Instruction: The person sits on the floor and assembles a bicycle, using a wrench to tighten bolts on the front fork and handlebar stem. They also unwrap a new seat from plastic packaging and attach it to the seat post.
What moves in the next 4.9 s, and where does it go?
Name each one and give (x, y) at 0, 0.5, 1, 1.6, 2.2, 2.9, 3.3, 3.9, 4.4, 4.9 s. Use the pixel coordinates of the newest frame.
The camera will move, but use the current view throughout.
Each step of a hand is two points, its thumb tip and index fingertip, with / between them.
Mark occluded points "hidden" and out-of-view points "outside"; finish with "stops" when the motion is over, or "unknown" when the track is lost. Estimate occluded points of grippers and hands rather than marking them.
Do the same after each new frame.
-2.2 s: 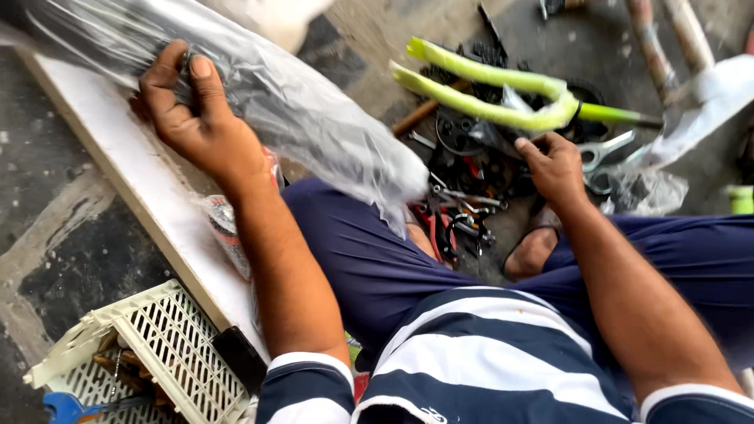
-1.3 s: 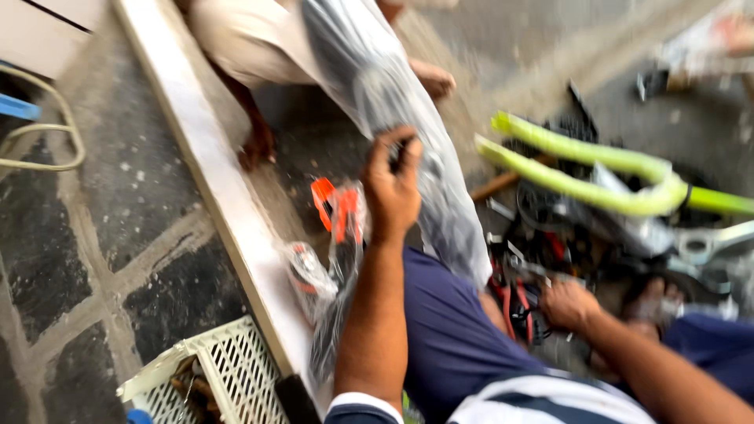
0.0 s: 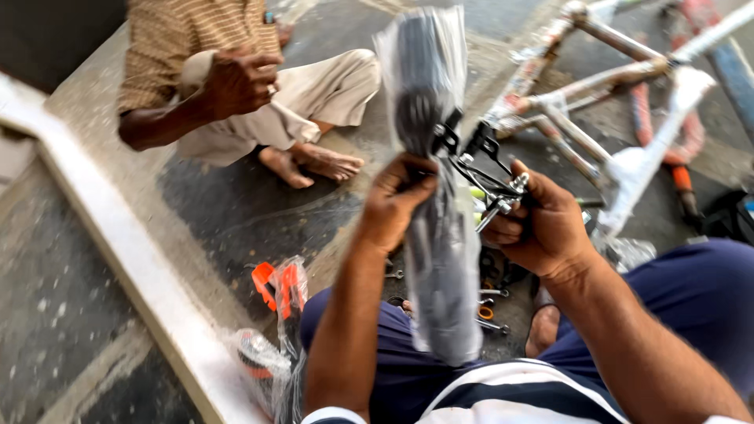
black mudguard in clear plastic wrap: (436, 188) (414, 253) (434, 295) (421, 308) (424, 293) (424, 311) (419, 312) (404, 306) (409, 308) (421, 308)
black and silver brake caliper: (492, 177) (465, 220) (461, 244) (446, 265) (424, 261) (425, 273) (418, 256) (404, 247) (403, 250) (401, 260)
left hand: (432, 181)/(431, 170) (416, 233)/(420, 221) (437, 289)/(444, 273) (442, 304)/(437, 282) (442, 306)/(437, 283) (438, 315)/(436, 293) (433, 303)/(431, 293) (425, 292)/(407, 277) (432, 302)/(415, 292) (435, 307)/(417, 297)
right hand: (523, 163)/(524, 196) (487, 211)/(471, 224) (482, 235)/(482, 262) (471, 251)/(468, 273) (422, 275)/(426, 246) (417, 264)/(437, 253) (408, 253)/(432, 245) (388, 239)/(414, 236) (393, 249)/(418, 245) (392, 254)/(423, 252)

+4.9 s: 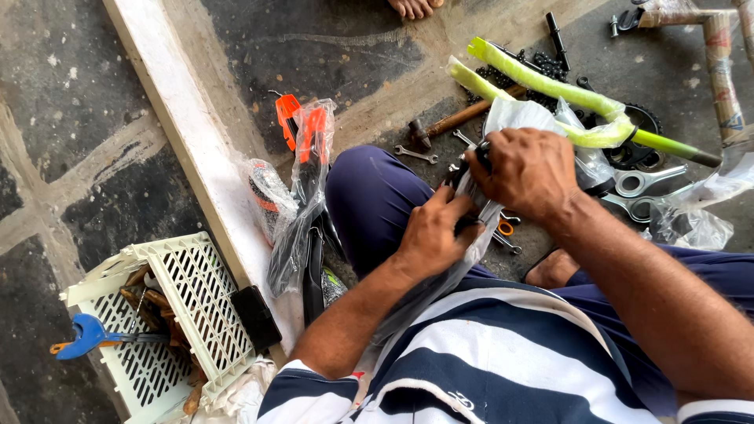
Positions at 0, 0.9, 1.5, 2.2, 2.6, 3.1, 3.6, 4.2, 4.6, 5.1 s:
black mudguard in clear plastic wrap: (471, 224) (465, 240) (453, 239) (447, 135) (515, 111) (569, 199) (565, 198) (563, 201) (550, 197) (548, 194)
black and silver brake caliper: (474, 165) (470, 175) (466, 179) (460, 4) outside (530, 42) (512, 88) (510, 123) (515, 126) (516, 128)
left hand: (488, 230)/(472, 211) (471, 232)/(469, 207) (472, 218)/(461, 158) (434, 7)/outside outside (509, 77)/(496, 37) (507, 121)/(519, 77) (504, 133)/(506, 113) (508, 137)/(512, 117) (509, 139)/(513, 119)
right hand: (467, 155)/(502, 165) (464, 177)/(495, 173) (459, 190)/(491, 184) (507, 164)/(495, 161) (551, 164)/(522, 169) (612, 212)/(581, 217) (605, 202)/(580, 212) (628, 157)/(602, 151) (615, 158)/(592, 149) (607, 160)/(590, 151)

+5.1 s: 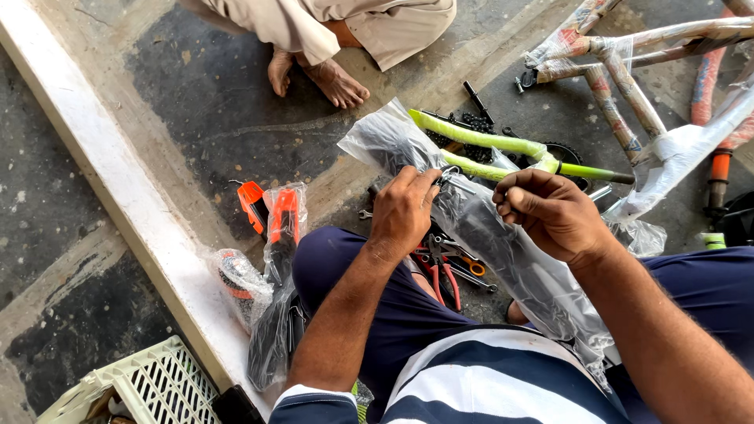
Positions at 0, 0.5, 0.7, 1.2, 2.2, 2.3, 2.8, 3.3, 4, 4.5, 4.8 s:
black mudguard in clear plastic wrap: (483, 230) (481, 232) (479, 230) (479, 231) (419, 204) (419, 196) (380, 149) (339, 130) (394, 148) (447, 183) (443, 186)
neon green bicycle fork: (530, 160) (530, 160) (530, 160) (530, 160) (530, 160) (530, 160) (530, 160) (550, 54) (533, 218) (348, 290) (290, 285)
black and silver brake caliper: (442, 178) (443, 177) (445, 177) (447, 177) (410, 183) (408, 178) (371, 149) (343, 137) (431, 188) (464, 207) (463, 203)
left hand: (438, 188)/(438, 171) (438, 187)/(437, 169) (439, 187)/(438, 169) (439, 185)/(438, 169) (425, 198)/(408, 162) (421, 188)/(409, 159) (388, 147)/(374, 123) (360, 130)/(341, 109) (441, 189)/(436, 165) (481, 202)/(469, 177) (477, 201)/(463, 178)
right hand: (519, 193)/(505, 187) (480, 195)/(479, 191) (477, 190)/(476, 186) (472, 198)/(471, 182) (431, 200)/(445, 198) (433, 204)/(440, 196) (593, 166)/(586, 177) (610, 95)/(587, 112) (721, 104)/(703, 129) (564, 154)/(569, 165) (573, 145)/(568, 157)

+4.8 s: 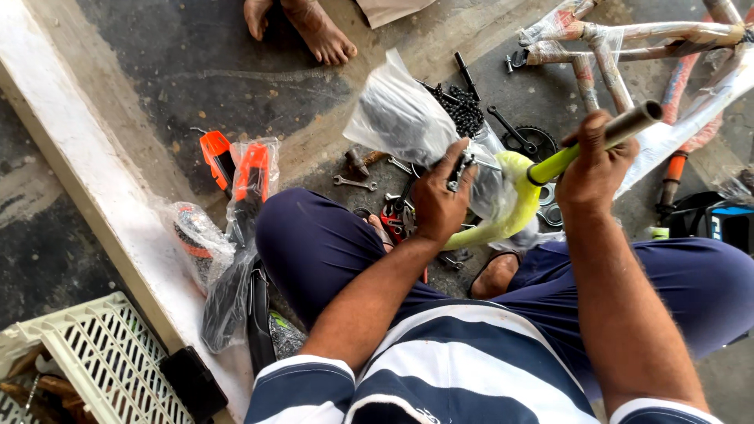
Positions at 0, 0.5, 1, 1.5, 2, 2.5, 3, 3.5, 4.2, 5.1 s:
black mudguard in clear plastic wrap: (442, 147) (467, 169) (461, 161) (445, 172) (441, 170) (444, 170) (445, 175) (445, 178) (443, 174) (448, 181)
neon green bicycle fork: (521, 186) (514, 182) (500, 165) (427, 148) (424, 146) (426, 151) (435, 151) stops
black and silver brake caliper: (461, 168) (475, 178) (478, 174) (403, 148) (401, 145) (403, 150) (411, 149) stops
small metal nut: hidden hidden hidden hidden hidden hidden (480, 166) (456, 153) (467, 154) (458, 158)
left hand: (475, 168)/(466, 141) (489, 178)/(478, 151) (504, 188)/(476, 144) (441, 164)/(412, 122) (432, 173)/(410, 125) (436, 175)/(416, 130) (443, 177)/(421, 128) (441, 176)/(422, 126) (445, 178)/(426, 126) (446, 180)/(434, 125)
right hand: (595, 117)/(579, 132) (593, 107)/(577, 128) (553, 96)/(550, 119) (462, 107)/(460, 100) (494, 150)/(479, 145) (485, 153)/(472, 151) (490, 165)/(476, 152) (458, 152)/(456, 146) (474, 150)/(467, 141) (455, 167)/(457, 158)

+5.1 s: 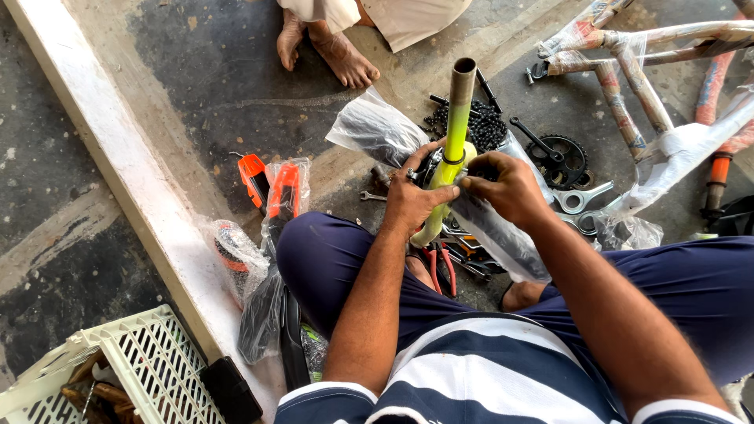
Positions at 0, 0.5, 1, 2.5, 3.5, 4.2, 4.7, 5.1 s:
right hand: (467, 181)/(469, 172) (473, 170)/(470, 163) (477, 178)/(469, 166) (492, 179)/(485, 167) (468, 174)/(470, 166) (468, 169)/(472, 161) (466, 180)/(471, 171) (461, 181)/(466, 175)

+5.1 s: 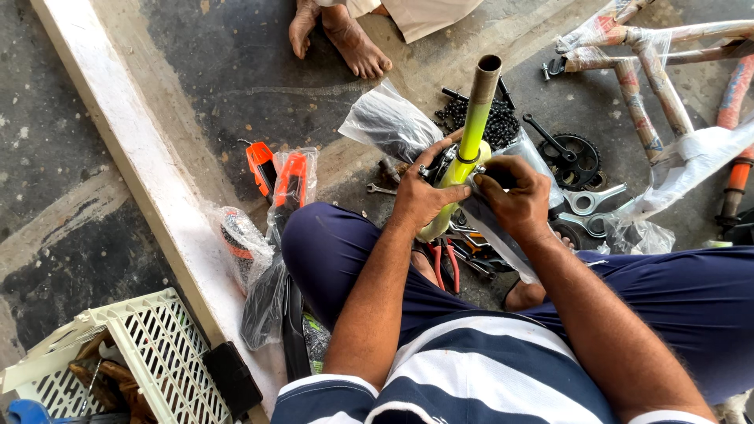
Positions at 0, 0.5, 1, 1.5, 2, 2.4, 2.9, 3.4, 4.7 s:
black mudguard in clear plastic wrap: (469, 194) (467, 199) (470, 201) (470, 202) (472, 198) (477, 175) (481, 172) (484, 181) (492, 182)
neon green bicycle fork: (462, 167) (459, 169) (460, 168) (459, 169) (463, 165) (448, 156) (443, 158) stops
black and silver brake caliper: (439, 164) (437, 167) (437, 166) (437, 166) (438, 163) (427, 157) (419, 161) (421, 165) (418, 168)
left hand: (469, 194)/(449, 142) (465, 195)/(451, 145) (469, 195)/(456, 141) (468, 196)/(452, 144) (471, 190)/(456, 139) (458, 177)/(423, 131) (446, 173)/(424, 138) (447, 177)/(423, 143) (443, 179)/(419, 148)
right hand: (479, 177)/(484, 170) (474, 176)/(486, 179) (470, 182)/(488, 180) (473, 176)/(488, 173) (480, 175)/(487, 173) (501, 216)/(490, 147) (501, 210)/(484, 139) (464, 157)/(467, 150) (466, 254)/(462, 245)

